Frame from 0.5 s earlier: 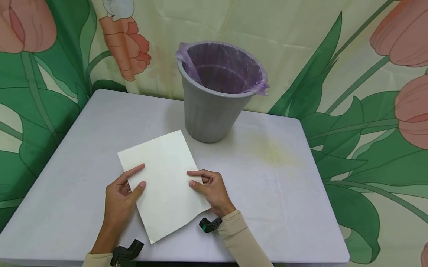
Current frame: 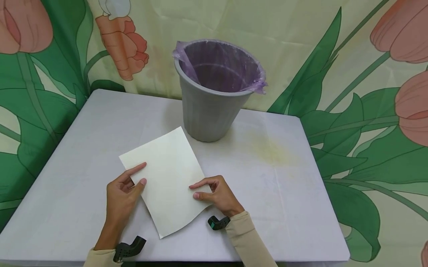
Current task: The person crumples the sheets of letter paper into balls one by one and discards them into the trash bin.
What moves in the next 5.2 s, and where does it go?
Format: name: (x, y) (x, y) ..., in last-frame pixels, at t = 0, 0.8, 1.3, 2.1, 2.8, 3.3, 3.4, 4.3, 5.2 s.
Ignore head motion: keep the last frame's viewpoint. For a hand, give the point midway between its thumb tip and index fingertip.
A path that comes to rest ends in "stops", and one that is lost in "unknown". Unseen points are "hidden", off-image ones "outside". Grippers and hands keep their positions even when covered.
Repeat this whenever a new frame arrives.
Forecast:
white sheet of letter paper: (167, 182) (171, 181) (170, 181) (172, 177) (171, 179) (173, 184) (173, 184) (171, 188) (167, 191)
left hand: (147, 173) (161, 179) (168, 185) (166, 184) (165, 183) (168, 182) (169, 182) (171, 182) (167, 185)
right hand: (193, 193) (186, 181) (179, 178) (182, 172) (183, 167) (183, 169) (182, 170) (178, 175) (172, 183)

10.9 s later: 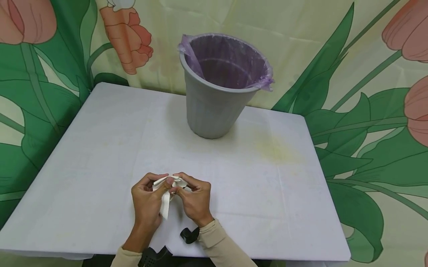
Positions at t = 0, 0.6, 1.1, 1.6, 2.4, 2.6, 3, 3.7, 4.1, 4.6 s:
white sheet of letter paper: (170, 188) (177, 184) (180, 184) (177, 183) (174, 185) (174, 185) (174, 184) (175, 186) (177, 188) (179, 182)
left hand: (173, 178) (179, 183) (184, 185) (180, 183) (175, 181) (176, 182) (174, 180) (176, 180) (177, 180) (185, 185)
right hand: (173, 182) (185, 172) (186, 174) (181, 175) (176, 182) (175, 182) (177, 180) (177, 179) (179, 180) (185, 173)

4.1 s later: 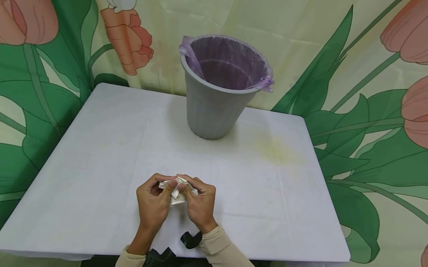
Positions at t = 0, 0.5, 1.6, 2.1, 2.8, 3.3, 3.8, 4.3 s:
left hand: (178, 180) (186, 185) (174, 183) (179, 188) (176, 183) (172, 183) stops
right hand: (179, 180) (185, 173) (177, 179) (182, 177) (176, 179) (175, 189) (175, 186) (175, 183)

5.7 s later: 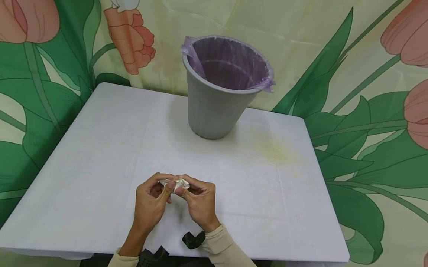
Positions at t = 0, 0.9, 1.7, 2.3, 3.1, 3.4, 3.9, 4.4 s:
white sheet of letter paper: (178, 184) (176, 183) (183, 182) (177, 193) (181, 186) (178, 187) stops
left hand: (177, 182) (173, 179) (175, 181) (173, 197) (181, 189) (181, 192) (175, 190) (178, 190)
right hand: (178, 183) (177, 182) (182, 179) (176, 192) (180, 183) (177, 183) (178, 189) (180, 186)

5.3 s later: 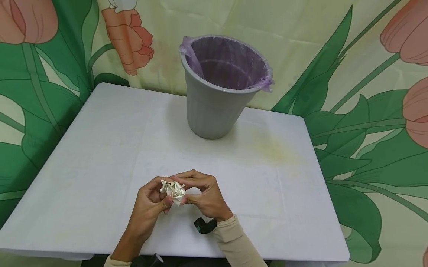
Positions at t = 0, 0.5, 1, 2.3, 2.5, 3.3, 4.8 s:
white sheet of letter paper: (174, 190) (172, 188) (172, 185) (181, 183) (184, 182) (183, 187) (204, 135)
left hand: (176, 189) (176, 187) (173, 186) (180, 182) (182, 183) (182, 193) (203, 134)
right hand: (178, 190) (177, 188) (177, 185) (183, 179) (187, 176) (185, 181) (209, 133)

